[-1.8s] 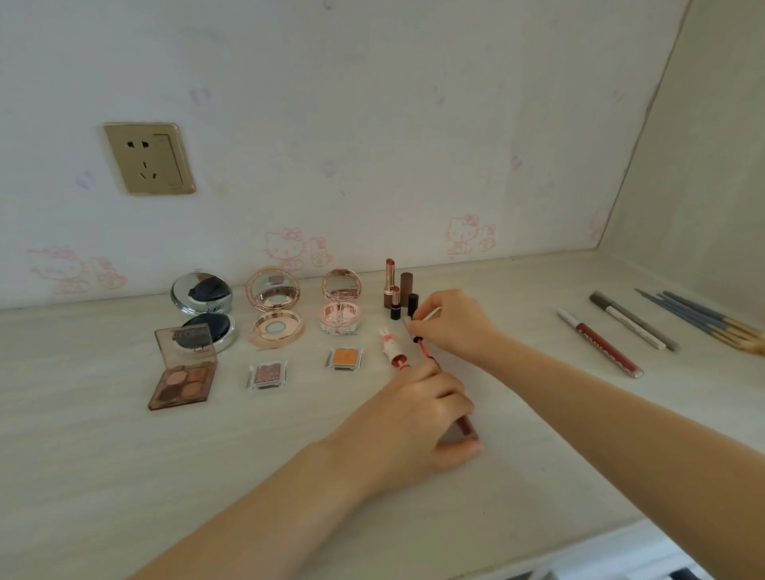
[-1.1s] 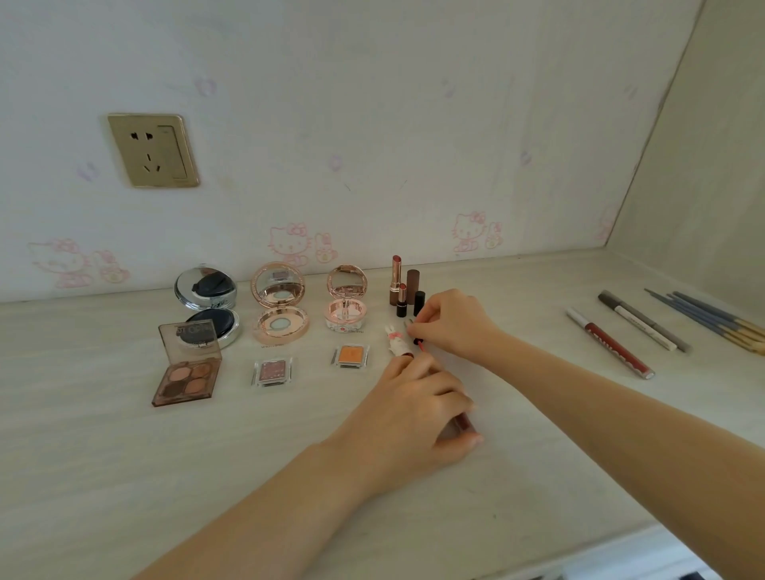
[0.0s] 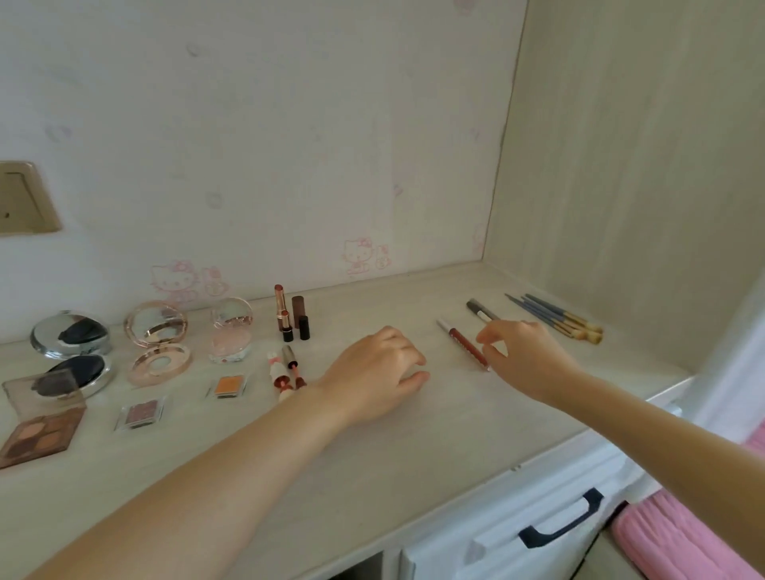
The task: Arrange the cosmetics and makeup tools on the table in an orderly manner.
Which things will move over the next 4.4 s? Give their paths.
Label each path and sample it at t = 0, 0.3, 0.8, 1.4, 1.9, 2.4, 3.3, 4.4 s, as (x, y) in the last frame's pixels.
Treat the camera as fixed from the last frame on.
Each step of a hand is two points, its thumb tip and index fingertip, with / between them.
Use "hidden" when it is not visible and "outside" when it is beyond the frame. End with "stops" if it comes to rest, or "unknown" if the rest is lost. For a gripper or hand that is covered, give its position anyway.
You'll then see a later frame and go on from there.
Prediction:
red lip gloss with white lettering and silver cap: (464, 343) (464, 343) (457, 337) (430, 336) (330, 356) (180, 399) (110, 416) (120, 431)
left hand: (427, 369)/(425, 357) (433, 330)/(435, 318) (429, 325)/(447, 315) (405, 319)/(411, 320) (303, 340)/(313, 337) (150, 377)/(160, 347) (118, 408)/(119, 392) (129, 441)/(126, 425)
right hand: (485, 343)/(476, 339) (479, 338)/(477, 327) (464, 337)/(465, 335) (439, 344)/(439, 336) (347, 370)/(338, 365) (197, 419)/(191, 404) (152, 420)/(146, 414) (166, 424)/(167, 396)

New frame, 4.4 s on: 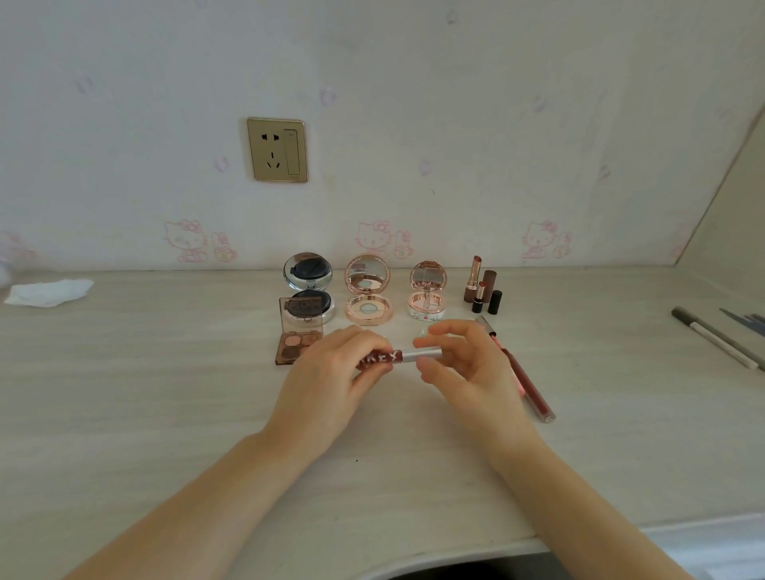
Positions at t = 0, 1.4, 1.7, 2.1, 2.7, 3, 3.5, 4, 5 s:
red lip gloss with white lettering and silver cap: (387, 356) (390, 357) (391, 356) (392, 356) (399, 347) (418, 339) (479, 350) (550, 353) (517, 352)
left hand: (392, 367)/(391, 352) (391, 363)/(393, 351) (390, 363)/(393, 349) (391, 364)/(394, 350) (380, 355)/(390, 339) (378, 353)/(399, 331) (479, 403)/(485, 393) (593, 414)/(594, 388) (572, 402)/(566, 398)
right hand: (420, 360)/(425, 336) (424, 351)/(415, 350) (434, 336)/(425, 336) (433, 357)/(425, 346) (446, 347)/(439, 329) (469, 331)/(467, 313) (518, 310)/(509, 296) (551, 301)/(539, 297) (514, 328)/(506, 324)

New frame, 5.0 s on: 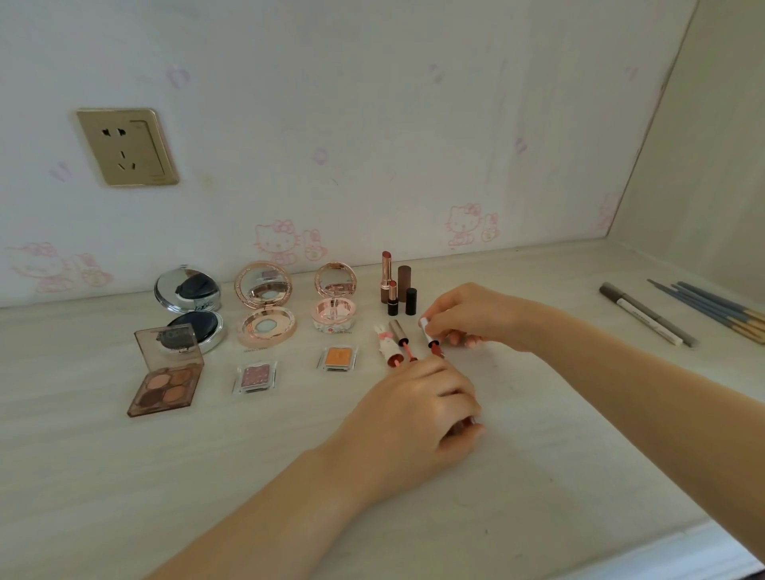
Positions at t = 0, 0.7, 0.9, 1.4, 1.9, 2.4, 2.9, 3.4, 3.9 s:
red lip gloss with white lettering and silver cap: (439, 355) (438, 365) (436, 363) (435, 362) (444, 372) (445, 361) stops
left hand: (478, 420)/(474, 414) (484, 431)/(486, 434) (480, 432)/(479, 404) (482, 432)/(477, 401) (483, 418)/(478, 384) (534, 401)/(539, 389) (629, 330)/(625, 324) (609, 293)/(601, 284) (609, 297)/(599, 280)
right hand: (428, 331)/(421, 327) (420, 321)/(415, 324) (417, 322)/(414, 326) (413, 326)/(411, 323) (465, 320)/(456, 322) (619, 385)/(596, 358) (717, 352)/(692, 336) (665, 330)/(662, 320) (663, 332)/(648, 319)

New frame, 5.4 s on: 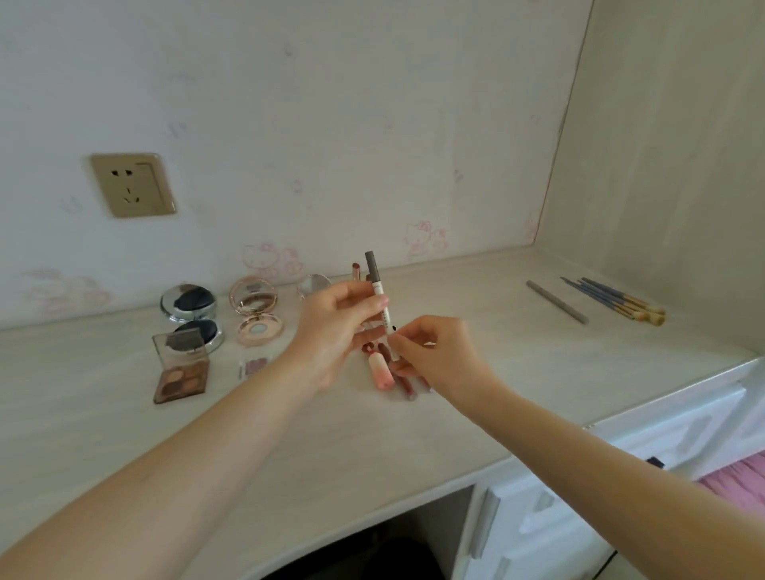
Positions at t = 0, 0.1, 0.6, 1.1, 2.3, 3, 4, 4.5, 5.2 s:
white eyeliner pen: (382, 304) (359, 315) (288, 349) (268, 384) (269, 402) (252, 408) (248, 359) (370, 355) (449, 355)
dark gray eyeliner cap: (372, 267) (351, 274) (289, 309) (303, 370) (300, 395) (288, 400) (347, 337) (430, 326) (457, 324)
left hand: (387, 298)/(385, 290) (363, 309)/(361, 299) (291, 345)/(290, 331) (275, 385)/(281, 373) (283, 405)/(290, 399) (275, 406)/(249, 427) (235, 377)/(239, 378) (391, 404)/(383, 327) (480, 371)/(448, 343)
right hand: (393, 339)/(394, 349) (366, 347)/(369, 358) (290, 383)/(290, 393) (320, 367)/(309, 359) (299, 397)/(292, 386) (291, 399)/(284, 388) (346, 344)/(336, 332) (438, 330)/(425, 319) (466, 324)/(454, 321)

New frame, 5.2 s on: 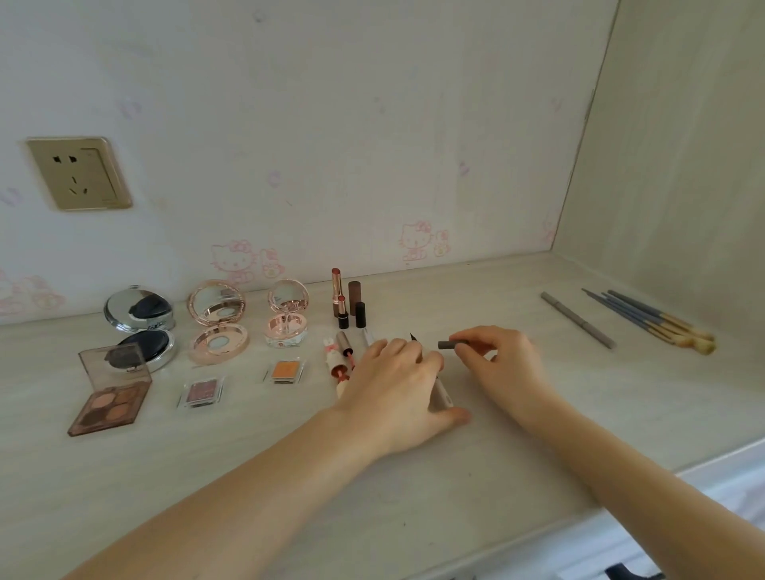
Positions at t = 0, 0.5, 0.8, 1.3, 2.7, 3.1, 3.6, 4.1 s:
white eyeliner pen: (438, 385) (421, 389) (412, 388) (411, 388) hidden hidden hidden (402, 383)
dark gray eyeliner cap: (451, 344) (442, 360) (423, 357) (412, 360) hidden hidden hidden (406, 359)
gray eyebrow pencil: (577, 319) (577, 319) (577, 319) (577, 319) (580, 319) (567, 317) (555, 311) (490, 311)
left hand: (473, 410)/(437, 369) (454, 420)/(436, 386) (440, 418)/(431, 381) (422, 403)/(421, 383) (534, 307)/(544, 292) (543, 298)/(559, 297) (532, 295)/(531, 301) (462, 298)/(468, 300)
right hand: (460, 346)/(446, 342) (452, 364)/(438, 354) (424, 356)/(423, 355) (422, 364)/(405, 352) (594, 324)/(584, 314) (584, 312)/(582, 317) (582, 309)/(573, 312) (521, 315)/(510, 315)

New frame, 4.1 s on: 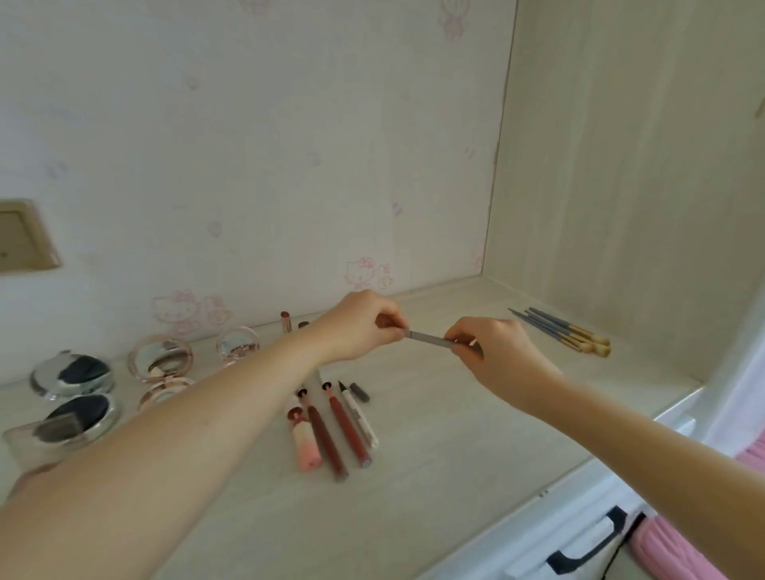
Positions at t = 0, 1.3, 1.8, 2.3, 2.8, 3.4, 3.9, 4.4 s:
gray eyebrow pencil: (430, 340) (32, 435) (86, 512) (56, 546) (49, 519) (73, 472) (284, 449) (386, 397)
light gray eyebrow pencil cap: hidden (81, 382) (157, 485) (136, 509) (176, 465) (209, 430) (371, 373) (407, 370)
left hand: (405, 332)/(410, 333) (75, 434)/(96, 425) (122, 507)/(117, 500) (109, 526)/(78, 552) (63, 509)/(79, 517) (88, 491)/(103, 490) (310, 434)/(314, 414) (404, 396)/(394, 374)
right hand: (455, 342)/(446, 343) (180, 469)/(171, 474) (162, 482)/(151, 469) (148, 506)/(140, 497) (189, 471)/(170, 456) (210, 443)/(202, 428) (372, 379)/(365, 375) (408, 374)/(405, 366)

